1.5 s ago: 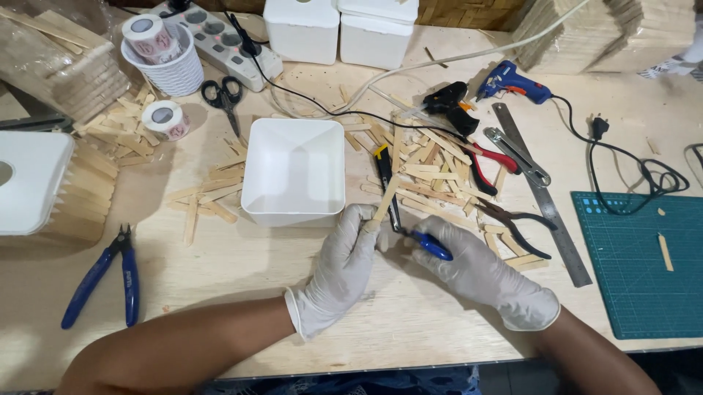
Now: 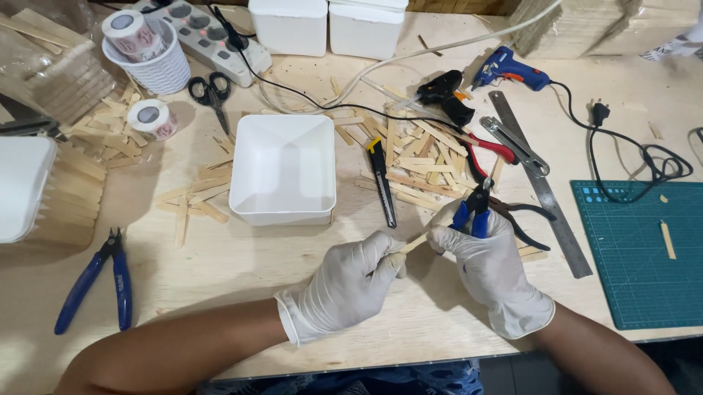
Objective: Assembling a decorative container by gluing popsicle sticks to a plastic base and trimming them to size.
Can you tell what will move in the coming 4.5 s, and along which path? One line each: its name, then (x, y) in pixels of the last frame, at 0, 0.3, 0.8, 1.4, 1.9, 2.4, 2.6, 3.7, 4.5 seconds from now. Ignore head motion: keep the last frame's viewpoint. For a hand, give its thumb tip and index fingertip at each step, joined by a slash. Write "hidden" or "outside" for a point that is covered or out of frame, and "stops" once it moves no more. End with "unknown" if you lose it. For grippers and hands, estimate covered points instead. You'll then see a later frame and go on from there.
wooden popsicle stick: (417, 241) (421, 246) (415, 240) (379, 196) (373, 194) (375, 195) (380, 201) (381, 204) (383, 210)
blue-handled flush cutters: (475, 211) (479, 213) (467, 207) (449, 207) (420, 240) (416, 231) (412, 239) (421, 241) (417, 242)
left hand: (398, 256)/(400, 262) (404, 259)/(403, 264) (405, 250)/(390, 274) (368, 221)/(375, 233) (363, 218)/(373, 226) (364, 219)/(369, 235) (367, 224)/(371, 237) (365, 227)/(371, 242) (369, 232)/(371, 248)
right hand: (428, 230)/(435, 228) (432, 232)/(437, 235) (428, 225)/(431, 228) (442, 226)/(456, 210) (417, 248)/(424, 242) (408, 242)/(409, 216) (409, 247)/(405, 224) (420, 249)/(423, 244) (417, 252)/(409, 240)

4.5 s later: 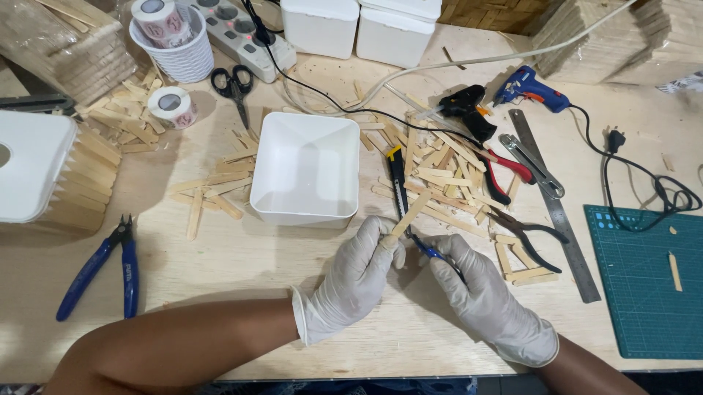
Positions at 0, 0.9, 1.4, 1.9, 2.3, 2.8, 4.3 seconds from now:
wooden popsicle stick: (408, 218) (410, 218) (411, 218) (413, 224) (407, 217) (408, 218) (451, 247)
blue-handled flush cutters: (435, 253) (433, 254) (431, 254) (434, 261) (436, 253) (441, 240) (444, 252)
left hand: (391, 240)/(392, 256) (397, 242)/(399, 257) (398, 241)/(399, 255) (399, 246)/(401, 261) (392, 238)/(398, 245) (391, 239)/(396, 245) (423, 261)/(412, 274)
right hand: (435, 263)/(426, 250) (432, 264)/(421, 238) (430, 263)/(424, 256) (432, 267)/(424, 257) (430, 265)/(425, 259) (426, 253)/(449, 229) (448, 245)/(448, 244)

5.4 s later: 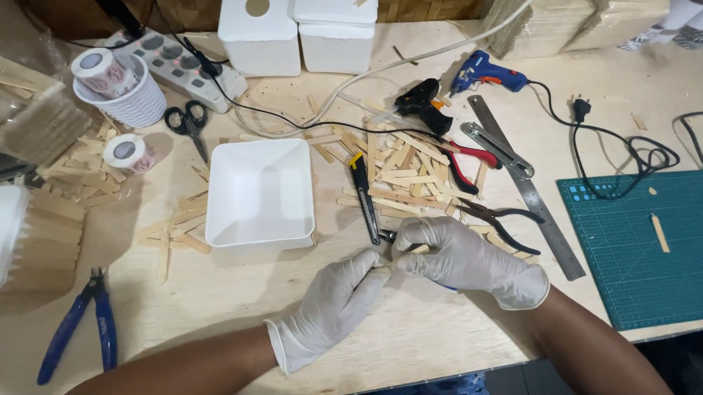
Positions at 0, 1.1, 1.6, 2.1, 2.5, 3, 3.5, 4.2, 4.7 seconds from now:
wooden popsicle stick: (406, 256) (418, 208) (412, 205) (383, 261) (369, 194) (411, 178) (420, 178) (403, 194) (373, 226)
white square container with stick cladding: (260, 194) (260, 194) (260, 194) (260, 194) (260, 194) (293, 183) (317, 196) (302, 204) (296, 202)
left hand: (384, 272)/(371, 283) (349, 251)/(359, 257) (355, 255)/(365, 260) (374, 292)/(377, 266) (317, 247)/(291, 220) (313, 230)/(310, 205) (278, 249)/(294, 241) (276, 259)/(301, 244) (345, 249)/(349, 223)
right hand: (396, 265)/(403, 264) (432, 213)/(413, 208) (413, 213)/(409, 204) (371, 282)/(378, 266) (371, 219)/(367, 204) (409, 190)/(412, 178) (416, 195)/(421, 183) (399, 202)/(405, 189) (377, 228)/(387, 213)

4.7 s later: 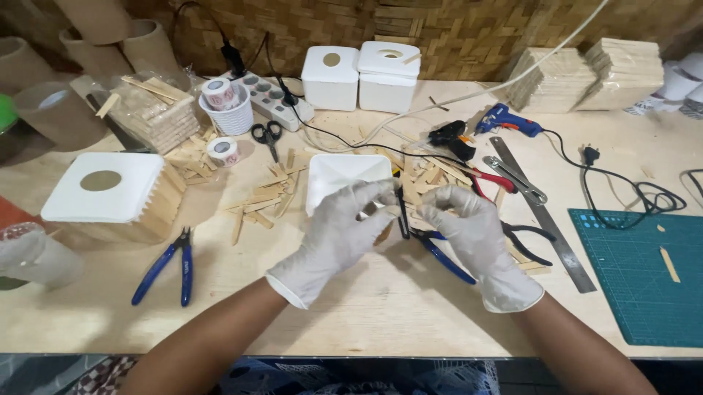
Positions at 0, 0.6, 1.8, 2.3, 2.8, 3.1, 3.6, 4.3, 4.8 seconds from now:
wooden popsicle stick: (409, 204) (296, 164) (370, 165) (361, 164) (366, 169) (375, 180) (378, 182) stops
black hot glue gun: (451, 138) (451, 138) (456, 134) (465, 147) (448, 188) (429, 197) stops
left hand: (387, 215)/(392, 196) (298, 170)/(314, 168) (371, 182)/(376, 183) (360, 190)/(364, 185) (360, 197)/(363, 186) (366, 206)/(370, 196) (365, 206)/(369, 200) (364, 209)/(370, 204) (368, 210)/(373, 206)
right hand: (411, 210)/(419, 199) (456, 139)/(458, 132) (447, 159)/(459, 133) (457, 169)/(454, 171) (435, 201)/(428, 199) (417, 208)/(418, 199) stops

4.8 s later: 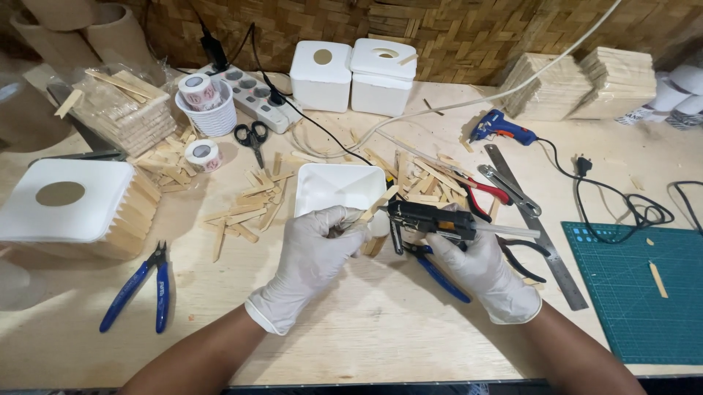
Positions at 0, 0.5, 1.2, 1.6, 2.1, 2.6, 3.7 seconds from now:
wooden popsicle stick: (378, 204) (378, 204) (377, 204) (376, 205) (375, 205) (365, 214) (362, 186)
black hot glue gun: (433, 221) (432, 219) (432, 218) (432, 219) (429, 219) (424, 224) (448, 144)
left hand: (365, 231)/(371, 226) (365, 232)/(371, 227) (363, 232)/(370, 225) (361, 233)/(368, 226) (363, 231)/(369, 224) (359, 232)/(361, 225) (353, 212)/(358, 206)
right hand: (417, 232)/(422, 222) (414, 223)/(417, 218) (418, 223)/(422, 217) (417, 221)/(422, 218) (418, 230)/(424, 225) (420, 235)/(433, 226) (451, 163)/(463, 150)

